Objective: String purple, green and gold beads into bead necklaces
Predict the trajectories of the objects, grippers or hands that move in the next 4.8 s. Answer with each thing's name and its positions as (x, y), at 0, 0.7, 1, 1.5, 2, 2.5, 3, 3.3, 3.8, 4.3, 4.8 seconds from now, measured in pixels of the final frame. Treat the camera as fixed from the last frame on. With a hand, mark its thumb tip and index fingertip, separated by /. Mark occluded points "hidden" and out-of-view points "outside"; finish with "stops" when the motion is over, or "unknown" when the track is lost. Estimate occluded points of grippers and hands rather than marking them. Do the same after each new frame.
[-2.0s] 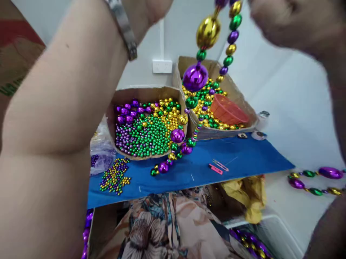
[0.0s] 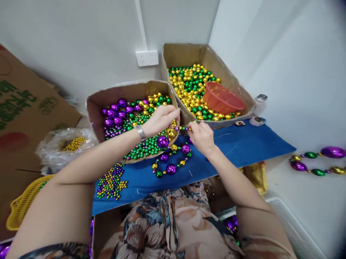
purple, green and gold bead necklace: (172, 151) (182, 155) (183, 157) (173, 157) (172, 157) (173, 159) (174, 157) (174, 155) (175, 156) stops
left hand: (185, 111)/(180, 122) (182, 145)/(180, 148) (179, 154)/(179, 157) (166, 145)/(167, 140) (167, 147)/(168, 147) (172, 153)/(171, 148) (165, 148)/(165, 154) (161, 144)/(161, 150) (159, 149)/(159, 155) (161, 149)/(161, 155) (160, 146)/(163, 151)
right hand: (186, 129)/(186, 128) (186, 161)/(182, 154) (180, 150)/(180, 153) (175, 145)/(176, 149) (174, 145)/(173, 147) (175, 149)/(176, 153) (176, 144)/(176, 148) (181, 137)/(182, 141) (199, 127)/(193, 130) (172, 150)/(177, 153) (179, 151)/(180, 156)

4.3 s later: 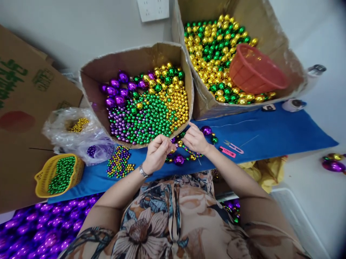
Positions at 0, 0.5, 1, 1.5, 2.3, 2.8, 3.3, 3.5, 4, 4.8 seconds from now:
left hand: (169, 141)/(169, 148) (167, 137)/(172, 142) (170, 137)/(169, 129) (151, 129)/(148, 128) (165, 135)/(165, 130) (172, 137)/(171, 136) (168, 135)/(169, 138) (171, 136)/(172, 138) (174, 140)/(174, 143) (160, 145)/(157, 148)
right hand: (181, 139)/(187, 142) (189, 141)/(191, 145) (187, 143)/(189, 144) (183, 151)/(188, 155) (176, 143)/(176, 145) (176, 144)/(175, 145) (176, 142)/(176, 144) (175, 141)/(173, 138) (180, 138)/(178, 141) (195, 133)/(200, 139)

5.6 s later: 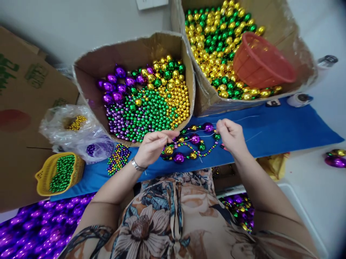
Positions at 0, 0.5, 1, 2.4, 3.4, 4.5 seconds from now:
left hand: (168, 139)/(170, 142) (181, 140)/(185, 131) (173, 135)/(176, 137) (168, 137)/(172, 133) (165, 135)/(165, 137) (167, 147)/(165, 156)
right hand: (218, 123)/(218, 133) (197, 115)/(194, 124) (180, 113)/(176, 107) (172, 134)/(170, 139) (172, 136)/(173, 137) (183, 125)/(189, 129)

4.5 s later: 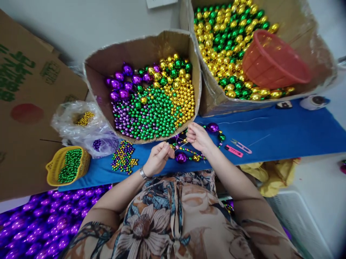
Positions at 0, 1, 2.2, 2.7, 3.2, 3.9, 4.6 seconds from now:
purple, green and gold bead necklace: (189, 147) (193, 150) (201, 142) stops
pale pink thread snips: (242, 146) (242, 146) (240, 144) (213, 147) (200, 147) (236, 140) (240, 143)
bright pink lighter: (234, 151) (234, 151) (234, 151) (234, 151) (234, 151) (234, 151) (211, 141)
left hand: (170, 145)/(168, 154) (190, 152)/(191, 140) (190, 148)/(192, 137) (193, 152)/(200, 134) (192, 153)/(201, 136) (192, 150)/(197, 130) (198, 154)/(208, 132)
right hand: (187, 124)/(193, 128) (194, 121)/(193, 125) (241, 146)/(243, 142) (215, 142)/(206, 141) (199, 149)/(193, 146) (235, 141)/(238, 137) (206, 147)/(204, 145)

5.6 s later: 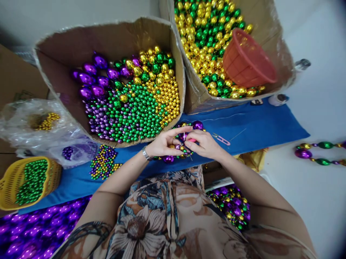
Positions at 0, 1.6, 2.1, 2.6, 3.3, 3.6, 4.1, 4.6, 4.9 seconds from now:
purple, green and gold bead necklace: (182, 141) hidden (268, 254) hidden hidden hidden hidden hidden hidden
bright pink lighter: (191, 141) hidden outside (275, 237) (207, 155) stops
long white thread: (219, 118) (219, 118) (214, 133) (207, 157) (194, 136) (195, 135) (196, 138) (174, 149) (193, 146)

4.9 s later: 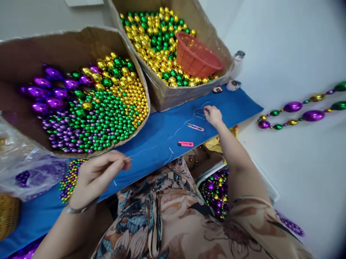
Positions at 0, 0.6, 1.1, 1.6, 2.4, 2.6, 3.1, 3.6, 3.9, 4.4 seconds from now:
left hand: (122, 164)/(129, 163) (149, 158)/(148, 158) (132, 157)/(136, 148) (118, 153)/(120, 154) (116, 155)/(120, 154) (115, 155)/(119, 154) (127, 184)/(129, 176) (126, 187)/(131, 178) stops
right hand: (205, 111)/(204, 110) (211, 125)/(210, 125) (143, 149)/(145, 149) (123, 157)/(125, 158) (137, 183)/(135, 180) (136, 183)/(135, 180) (159, 166)/(154, 162) (164, 164)/(160, 157) stops

